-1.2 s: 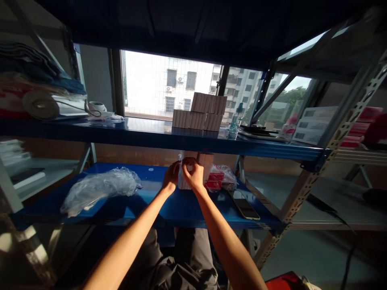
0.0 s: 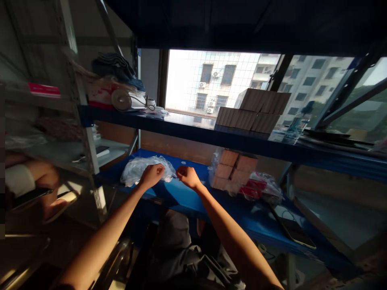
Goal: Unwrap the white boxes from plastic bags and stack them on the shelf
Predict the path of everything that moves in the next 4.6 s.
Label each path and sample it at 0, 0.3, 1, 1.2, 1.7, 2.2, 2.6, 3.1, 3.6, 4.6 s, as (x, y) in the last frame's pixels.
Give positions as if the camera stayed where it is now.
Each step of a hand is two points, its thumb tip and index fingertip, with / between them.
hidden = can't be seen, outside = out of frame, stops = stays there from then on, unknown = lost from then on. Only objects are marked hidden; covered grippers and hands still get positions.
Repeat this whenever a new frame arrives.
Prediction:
clear plastic bag: hidden (162, 172) (172, 165) (185, 171) (192, 183) (195, 189) (199, 189) (197, 192) (198, 196) (211, 196)
left hand: (163, 170)/(166, 171) (152, 182)/(156, 178) (165, 173)/(170, 170) (178, 170)/(182, 167) (190, 196)/(193, 181) (186, 196)/(186, 188) (189, 186)/(191, 187) (187, 192)/(190, 187) (188, 200)/(193, 190) (217, 100)/(217, 102)
right hand: (178, 174)/(176, 175) (166, 179)/(167, 172) (183, 158)/(184, 157) (191, 165)/(187, 161) (204, 188)/(197, 182) (206, 195)/(198, 188) (203, 190)/(199, 186) (204, 199)/(200, 192) (203, 200)/(201, 188) (223, 126)/(225, 136)

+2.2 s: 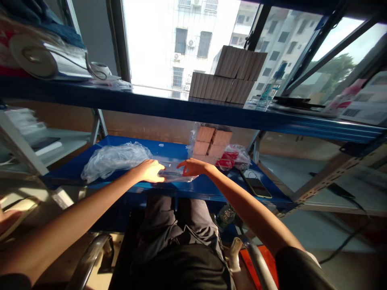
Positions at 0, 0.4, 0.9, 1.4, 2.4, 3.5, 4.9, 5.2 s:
clear plastic bag: (173, 171) (177, 170) (175, 173) (177, 177) (181, 181) stops
stack of flat white boxes: (200, 85) (200, 85) (200, 85) (200, 85) (200, 85) (198, 82) (181, 165) (185, 161)
left hand: (164, 179)/(164, 171) (166, 169)/(168, 169) (166, 175)/(169, 170) (167, 182)/(172, 172) (183, 53)/(184, 59) (195, 48)/(190, 73) (166, 175)/(163, 151) (173, 173)/(161, 148)
right hand: (185, 174)/(177, 168) (182, 170)/(178, 167) (184, 178)/(180, 172) (182, 179)/(180, 168) (192, 91)/(196, 106) (205, 71)/(221, 55) (194, 178)/(201, 150) (198, 171)/(204, 149)

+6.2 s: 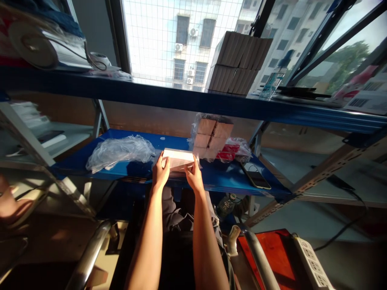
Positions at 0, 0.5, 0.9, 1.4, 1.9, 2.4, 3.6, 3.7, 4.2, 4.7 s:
clear plastic bag: (177, 174) (177, 171) (181, 162) (184, 169) (182, 173) (180, 176) (185, 178) (186, 179) (186, 173) (182, 174)
stack of flat white boxes: (178, 160) (177, 162) (178, 159) (181, 170) (180, 174) (178, 177) (181, 178) (183, 179) (184, 175) (182, 175)
left hand: (167, 157)/(165, 152) (161, 157)/(164, 154) (162, 149)/(164, 139) (190, 167)/(189, 153) (181, 157)/(182, 156) (184, 164)/(184, 159) (181, 162)/(178, 168) (181, 161)/(178, 167) (187, 159)/(188, 163) (178, 161)/(178, 164)
right hand: (186, 166)/(189, 155) (193, 162)/(193, 156) (200, 155)/(203, 142) (184, 164)/(182, 155) (185, 160)/(186, 162) (181, 166)/(178, 161) (184, 159)/(182, 157) (185, 158)/(185, 155) (188, 154)/(186, 155) (184, 158)/(186, 156)

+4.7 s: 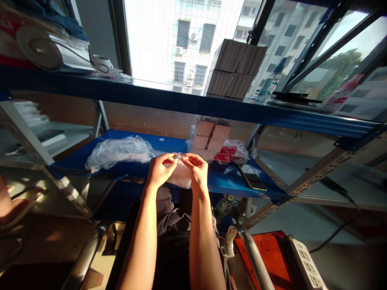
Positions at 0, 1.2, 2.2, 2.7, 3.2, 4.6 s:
clear plastic bag: (180, 172) (168, 179) (171, 170) (174, 160) (184, 143) (183, 144)
stack of flat white boxes: (180, 175) (168, 180) (170, 170) (174, 162) (184, 144) (183, 145)
left hand: (177, 161)/(176, 164) (161, 146)/(160, 149) (159, 153)/(161, 155) (176, 166)/(175, 158) unknown

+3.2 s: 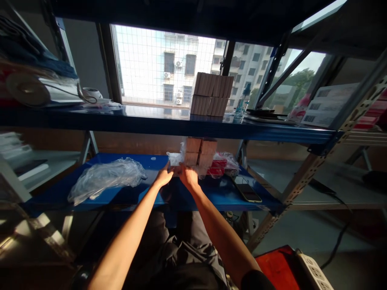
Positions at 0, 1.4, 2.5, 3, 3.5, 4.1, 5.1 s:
clear plastic bag: hidden (125, 178) (131, 172) (145, 177) (153, 183) (156, 182) (163, 185)
right hand: (181, 172)/(180, 164) (138, 181)/(136, 181) (146, 163)/(149, 162) (169, 175)/(162, 171) (175, 181)/(167, 186) unknown

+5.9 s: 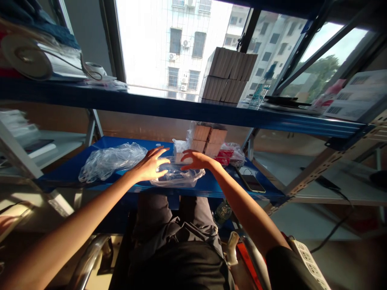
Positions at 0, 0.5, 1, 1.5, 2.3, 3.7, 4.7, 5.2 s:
stack of flat white boxes: (222, 63) (222, 63) (222, 63) (220, 64) (209, 59) (179, 160) (176, 160) (177, 170)
left hand: (167, 172)/(170, 164) (172, 160)/(177, 154) (189, 82)/(192, 84) (198, 95)/(200, 74) (183, 29)/(184, 43) (168, 174)/(159, 145) (165, 160)/(162, 150) (160, 165)/(161, 162)
right hand: (184, 171)/(181, 163) (181, 160)/(178, 157) (197, 106)/(195, 111) (208, 65)/(223, 42) (242, 43)/(247, 35) (190, 165)/(195, 143) (190, 164)/(192, 151) (194, 171)/(193, 163)

